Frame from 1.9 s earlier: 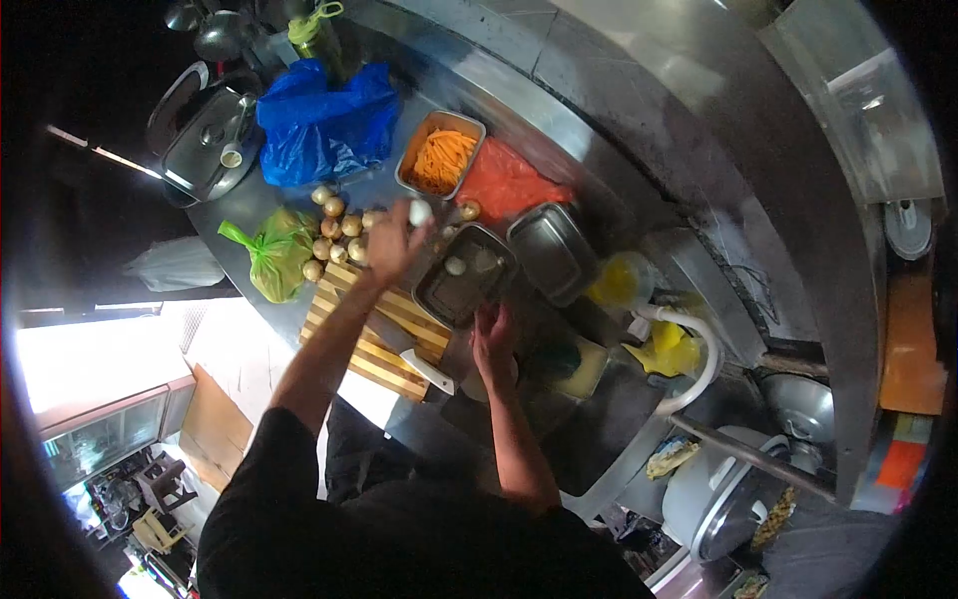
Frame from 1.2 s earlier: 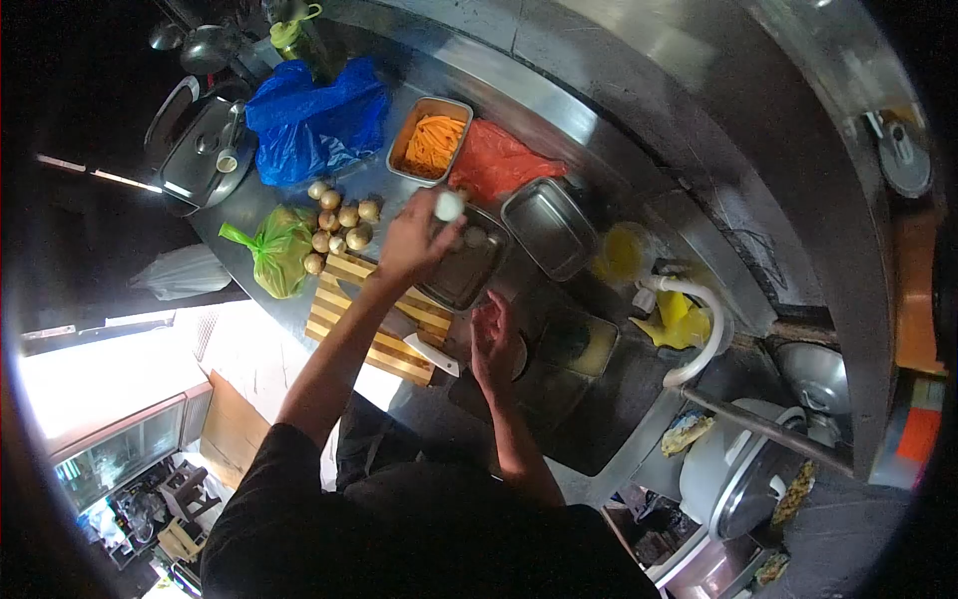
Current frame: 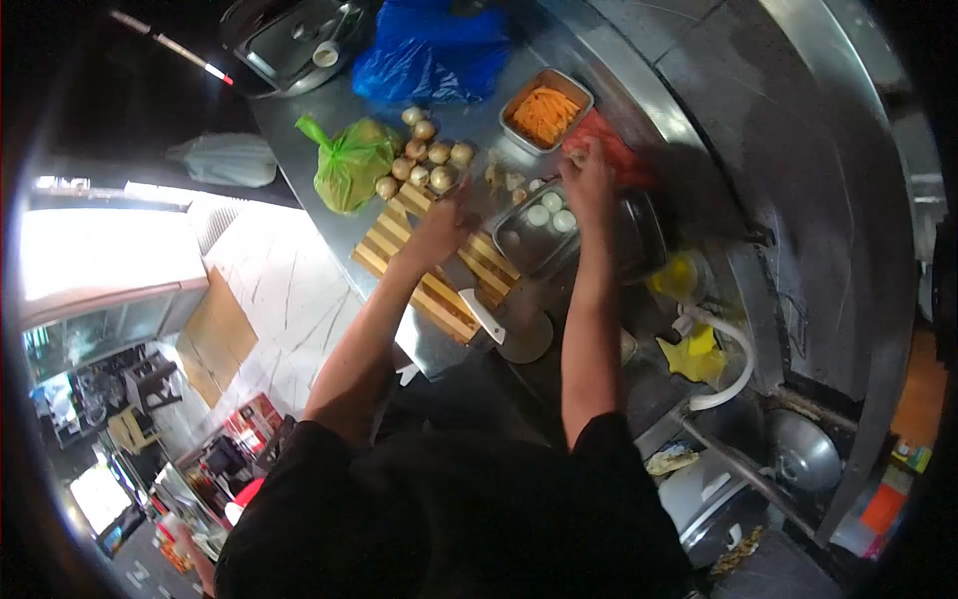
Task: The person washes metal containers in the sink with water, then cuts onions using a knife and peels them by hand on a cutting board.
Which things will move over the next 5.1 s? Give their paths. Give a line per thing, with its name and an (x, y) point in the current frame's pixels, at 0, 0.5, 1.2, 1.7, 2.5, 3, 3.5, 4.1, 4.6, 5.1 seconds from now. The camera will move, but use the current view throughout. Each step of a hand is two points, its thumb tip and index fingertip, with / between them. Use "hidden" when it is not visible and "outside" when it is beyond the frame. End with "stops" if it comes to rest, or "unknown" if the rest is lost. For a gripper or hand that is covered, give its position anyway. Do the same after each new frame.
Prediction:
white-handled kitchen knife: (464, 289) (464, 289) (458, 257) (441, 304) (432, 302) (434, 296) (443, 283) (481, 303) (442, 313) (434, 305)
small yellow onion: (578, 157) (420, 291) (401, 266) (395, 262) (397, 262) (395, 262) (400, 266) (398, 265) (392, 277) (401, 265)
left hand: (475, 212)/(470, 180) (408, 294)/(422, 283) (404, 273)/(400, 254) (403, 262)/(393, 255) (402, 264)/(392, 256) (403, 265)/(391, 256) (401, 270)/(393, 255) (403, 278)/(400, 259) (392, 278)/(387, 263) (404, 263)/(393, 256)
right hand: (560, 159)/(575, 148) (417, 306)/(426, 284) (455, 314)/(462, 288) (457, 340)/(462, 331) (454, 347)/(454, 338) (451, 336)/(454, 326) (452, 316)/(458, 313) (481, 345)/(490, 345) (457, 349)/(461, 341) (442, 342)/(447, 329)

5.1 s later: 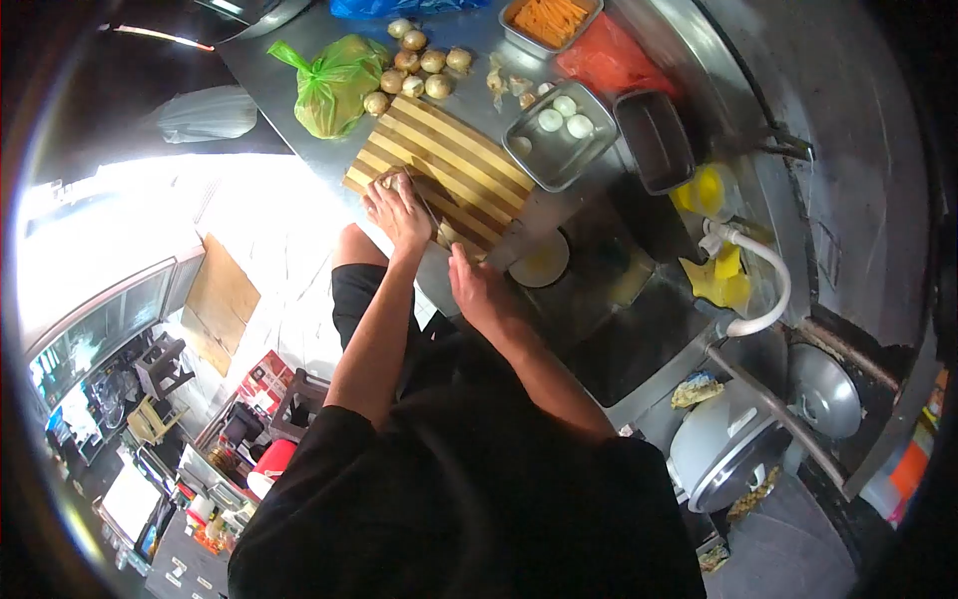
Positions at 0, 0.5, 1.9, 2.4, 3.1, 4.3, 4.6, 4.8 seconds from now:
white-handled kitchen knife: (439, 225) (415, 217) (452, 181) (468, 189) stops
small yellow onion: (398, 184) (388, 188) (375, 191) (393, 266) (398, 229) (532, 239) (567, 236) (581, 245)
left hand: (401, 182)/(389, 176) (382, 182)/(377, 175) (360, 192)/(377, 185) (371, 233)/(400, 232) (381, 204)/(411, 228) (499, 213)/(499, 236) (502, 127)/(498, 148) (513, 98)/(497, 104)
right hand: (451, 265)/(456, 250) (448, 268)/(448, 244) (460, 221)/(470, 204) (403, 290)/(407, 266) (459, 288)/(465, 279) (545, 256)/(532, 226) (585, 247)/(568, 223) (604, 254)/(588, 226)

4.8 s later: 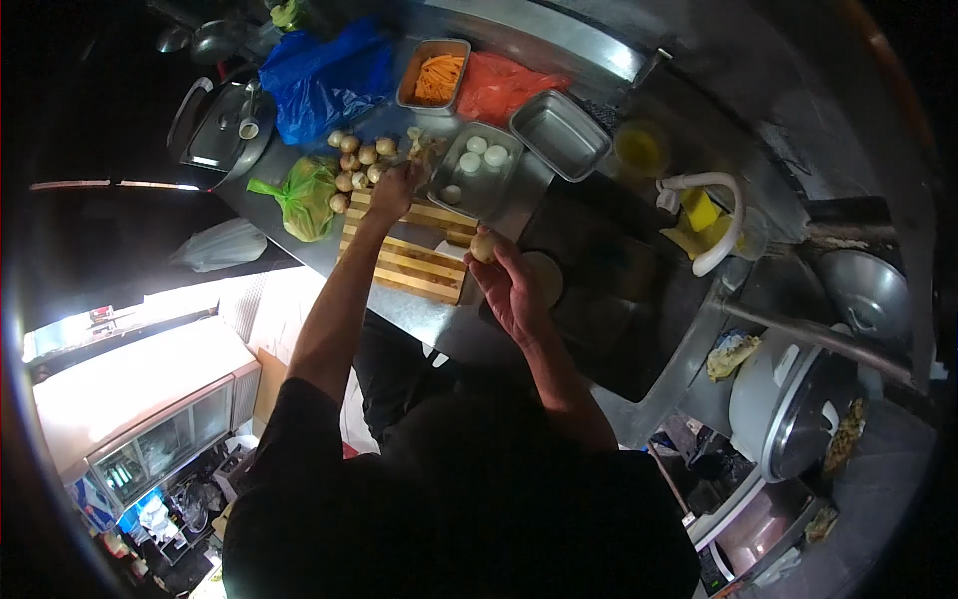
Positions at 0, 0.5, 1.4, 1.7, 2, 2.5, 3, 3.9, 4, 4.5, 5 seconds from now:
small yellow onion: (482, 247) (466, 261) (398, 345) (398, 335) (399, 338) (401, 341) (407, 340) (412, 319) (410, 316) (422, 301) (425, 293)
left hand: (415, 160)/(414, 169) (440, 263)/(454, 238) (325, 362)/(366, 344) (336, 379)/(331, 358) (343, 391)/(331, 370) (351, 392)/(330, 378) (359, 386)/(339, 364) (368, 346)/(364, 340) (364, 337)/(362, 331) (362, 308)/(386, 315) (355, 288)/(383, 302)
right hand: (501, 246)/(486, 231) (477, 275)/(468, 251) (380, 399)/(371, 352) (372, 395)/(371, 340) (370, 405)/(371, 352) (373, 405)/(373, 355) (388, 393)/(379, 348) (392, 354)/(390, 312) (390, 356)/(397, 310) (399, 341)/(402, 294) (406, 323)/(405, 285)

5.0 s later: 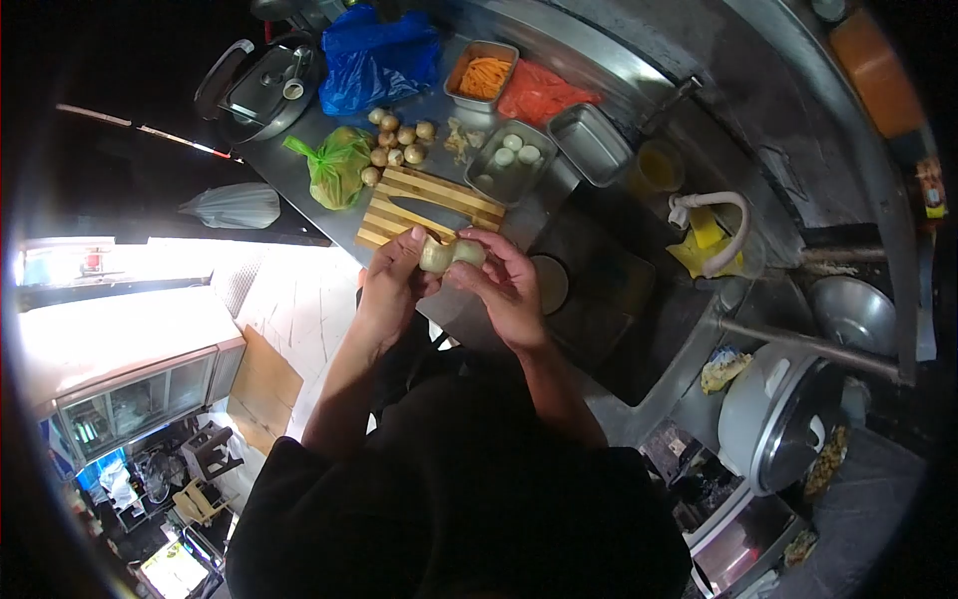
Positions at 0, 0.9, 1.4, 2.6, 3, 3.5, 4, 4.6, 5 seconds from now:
white-handled kitchen knife: (440, 214) (440, 214) (440, 214) (414, 268) (414, 265) (405, 251) (405, 236) (476, 261) (453, 275)
small yellow onion: (467, 255) (517, 169) stops
small yellow onion: (395, 156) (395, 156) hidden (399, 236) (396, 237) (396, 236) (395, 231) (395, 234) (404, 230)
piece of onion skin: (434, 256) (457, 155) stops
left hand: (414, 227)/(436, 247) (448, 190)/(448, 178) (401, 161)/(401, 139) (401, 237)/(393, 233) (402, 236)/(393, 233) (400, 234)/(395, 236) (396, 235)/(388, 230) (399, 247)/(397, 224) (410, 231)/(406, 235)
right hand: (459, 268)/(462, 233) (529, 205)/(516, 200) (481, 255)/(483, 229) (454, 314)/(459, 297) (448, 318)/(453, 300) (444, 301)/(447, 292) (432, 275)/(439, 266) (490, 298)/(500, 299) (470, 313)/(478, 302)

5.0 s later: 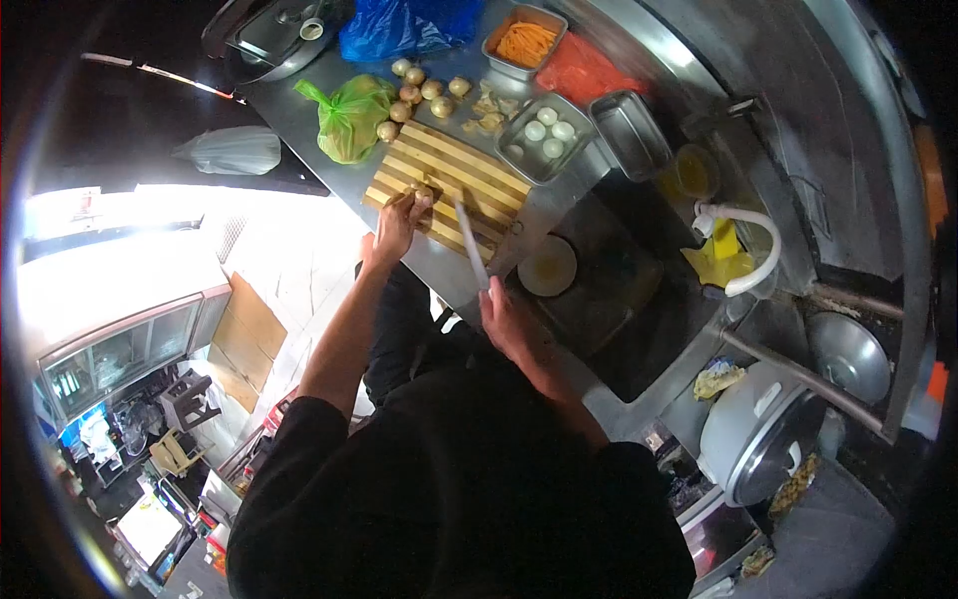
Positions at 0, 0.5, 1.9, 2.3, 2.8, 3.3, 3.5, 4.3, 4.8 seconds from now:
white-handled kitchen knife: (473, 255) (467, 246) (438, 224) (422, 193) (456, 190) (422, 170) stops
small yellow onion: (421, 196) (422, 194) (415, 207) (411, 202) (408, 213) (398, 237) (389, 235) (399, 249) (395, 237)
left hand: (428, 199)/(422, 201) (432, 201)/(418, 186) (419, 200)/(407, 201) (419, 200)/(407, 202) (381, 209)/(402, 196) (368, 224)/(403, 223) (368, 223)/(402, 223) (377, 229)/(403, 225) (377, 214)/(405, 225)
right hand: (483, 295)/(492, 284) (472, 290)/(480, 274) (460, 285)/(466, 273) (444, 247)/(452, 234) (475, 225)/(485, 205) (414, 253)/(417, 245) (418, 259)/(421, 251) (417, 265)/(420, 242) (440, 202)/(437, 195)

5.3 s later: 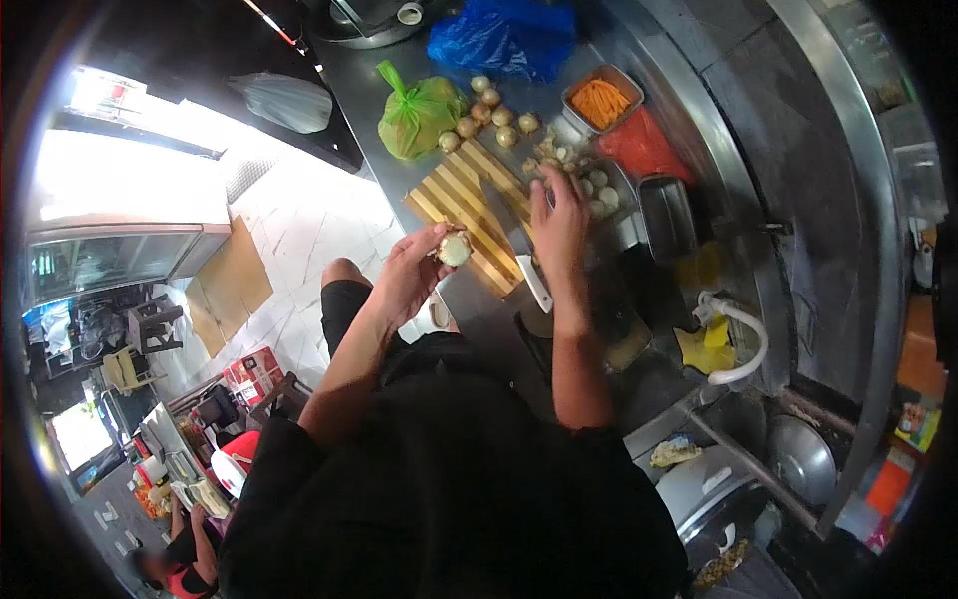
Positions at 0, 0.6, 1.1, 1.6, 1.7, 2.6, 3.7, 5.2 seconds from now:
small yellow onion: (454, 249) (470, 282) (519, 258) (528, 252) (528, 257) (493, 259) (562, 216) (560, 179)
left hand: (435, 227)/(458, 231) (456, 261)/(462, 257) (457, 248)/(466, 246) (495, 258)/(499, 239) (514, 277)/(517, 238) (466, 210)/(468, 211) (538, 227)/(586, 196) (542, 164)/(562, 147)
right hand: (535, 184)/(539, 168) (463, 306)/(479, 263) (504, 281)/(531, 244) (521, 272)/(536, 229) (523, 273)/(535, 228) (491, 279)/(504, 237) (565, 221)/(574, 202) (566, 186)/(569, 171)

